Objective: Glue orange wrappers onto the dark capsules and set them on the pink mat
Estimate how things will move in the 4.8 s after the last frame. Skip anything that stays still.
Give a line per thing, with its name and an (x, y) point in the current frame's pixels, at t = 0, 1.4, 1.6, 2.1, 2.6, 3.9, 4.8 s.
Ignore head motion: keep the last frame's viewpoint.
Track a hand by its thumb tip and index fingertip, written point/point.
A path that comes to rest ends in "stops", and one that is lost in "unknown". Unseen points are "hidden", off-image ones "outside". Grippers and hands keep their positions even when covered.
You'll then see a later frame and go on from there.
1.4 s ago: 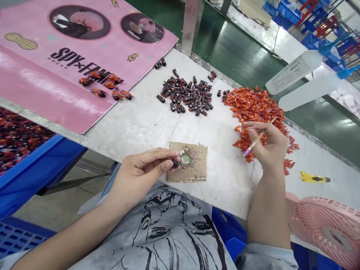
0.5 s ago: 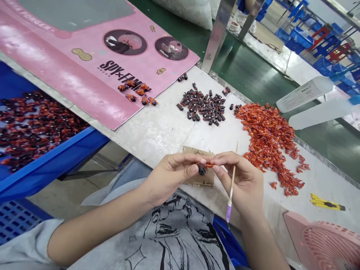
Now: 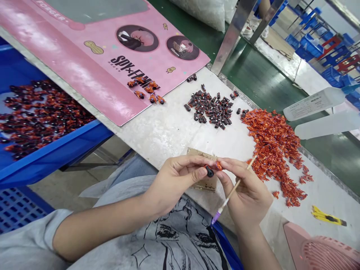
wooden glue stick with purple end: (233, 191) (230, 206) (233, 209) (231, 214) (235, 208) (245, 212) (237, 209)
dark capsule: (209, 172) (210, 184) (211, 186) (210, 193) (211, 189) (215, 192) (212, 183)
orange wrapper: (218, 166) (214, 184) (215, 187) (214, 195) (213, 188) (221, 192) (217, 181)
left hand: (216, 169)/(214, 164) (216, 184)/(214, 182) (219, 187)/(216, 181) (217, 184)/(218, 198) (217, 185)/(207, 196) (217, 193)/(210, 197) (209, 184)/(216, 188)
right hand: (217, 171)/(218, 165) (205, 188)/(211, 183) (209, 189)/(211, 187) (212, 191)/(212, 202) (213, 189)/(211, 195) (215, 203)/(218, 186) (218, 195)/(207, 170)

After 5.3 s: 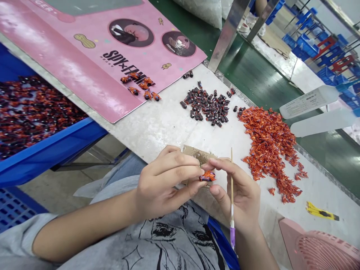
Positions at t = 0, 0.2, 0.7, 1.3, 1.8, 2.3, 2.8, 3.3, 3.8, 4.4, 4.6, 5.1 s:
wooden glue stick with purple end: (232, 201) (230, 199) (230, 202) (228, 194) (275, 198) (276, 183) (270, 179) (270, 180) (268, 176) (227, 169) (226, 169) (223, 168)
dark capsule: (205, 177) (204, 178) (205, 180) (205, 175) (148, 110) (115, 87) (121, 89) (129, 91) stops
orange wrapper: (210, 175) (209, 176) (211, 178) (210, 175) (153, 111) (118, 86) (127, 89) (136, 92) stops
dark capsule: hidden hidden hidden hidden hidden hidden (195, 116) (195, 116) (198, 119) (186, 145) (188, 148) (188, 151)
left hand: (203, 178)/(208, 180) (203, 181)/(208, 181) (208, 184)/(209, 180) (203, 172)/(200, 187) (149, 114)/(151, 120) (116, 93)/(115, 94) (155, 99)/(159, 101) (193, 121)/(197, 120) (191, 117)/(197, 121) (193, 151)/(189, 148) (192, 154)/(188, 145) (192, 156)/(185, 148)
right hand: (208, 186)/(208, 161) (204, 187)/(206, 162) (207, 183)/(203, 171) (206, 181)/(205, 169) (249, 170)/(247, 171) (267, 167)/(261, 178) (256, 187)/(261, 181) (258, 188)/(262, 181) (262, 170)/(256, 174) (218, 164)/(209, 168) (216, 165)/(210, 171) (217, 163)/(209, 168)

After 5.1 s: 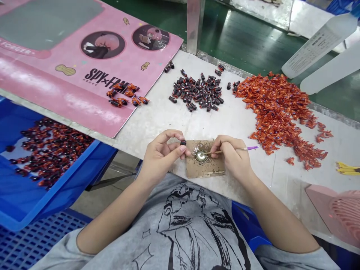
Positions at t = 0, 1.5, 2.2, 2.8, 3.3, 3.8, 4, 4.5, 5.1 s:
wooden glue stick with purple end: (228, 151) (231, 140) (238, 138) (235, 150) (230, 141) (233, 141) (232, 144) (230, 150) (227, 145)
dark capsule: (183, 143) (183, 138) (191, 148) (195, 153) (195, 154) (193, 152) stops
left hand: (191, 146)/(183, 141) (185, 142)/(187, 135) (197, 149)/(190, 145) (202, 155)/(195, 147) (199, 155)/(196, 149) (198, 151)/(194, 145) stops
right hand: (221, 147)/(214, 154) (214, 142)/(210, 148) (214, 136)/(212, 144) (210, 149)/(205, 159) (213, 143)/(209, 152) (211, 140)/(209, 147) (210, 141)/(207, 152) (208, 148)/(201, 157) (213, 145)/(208, 152)

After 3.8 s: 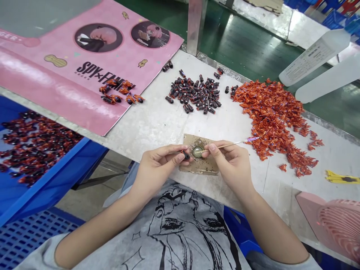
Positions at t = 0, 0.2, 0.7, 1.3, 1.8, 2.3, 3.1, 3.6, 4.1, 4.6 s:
wooden glue stick with purple end: (227, 146) (226, 149) (223, 155) (221, 149) (227, 151) (227, 153) (268, 137) (258, 139) (274, 134) (234, 177)
dark capsule: (186, 156) (187, 156) (187, 156) (184, 157) (187, 161) (189, 162) (183, 159) (182, 166) (179, 174) (188, 166)
left hand: (191, 154)/(187, 148) (192, 154)/(188, 148) (192, 156)/(189, 149) (190, 156)/(186, 148) (192, 160)/(192, 152) (193, 161)/(193, 154) (188, 159)/(182, 152) (186, 164)/(184, 158) (183, 171)/(184, 165) (195, 163)/(195, 157)
right hand: (205, 144)/(203, 151) (204, 145)/(201, 156) (201, 152)/(194, 161) (207, 149)/(202, 156) (205, 149)/(200, 158) (204, 151)/(198, 160) (252, 137)/(254, 137) (250, 139)/(247, 143) (263, 132)/(261, 135) (206, 160)/(203, 157)

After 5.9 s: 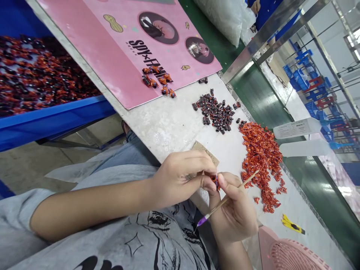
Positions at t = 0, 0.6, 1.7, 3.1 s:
wooden glue stick with purple end: (227, 198) (228, 196) (241, 223) (264, 173)
dark capsule: (214, 180) (207, 182) (232, 209) (241, 143)
orange wrapper: (218, 182) (210, 183) (228, 205) (248, 145)
left hand: (218, 178)/(218, 183) (216, 188)/(195, 191) (229, 205)/(223, 205) (252, 143)/(229, 148)
right hand: (208, 182)/(214, 178) (206, 185)/(207, 181) (217, 201)/(232, 210) (245, 166)/(246, 157)

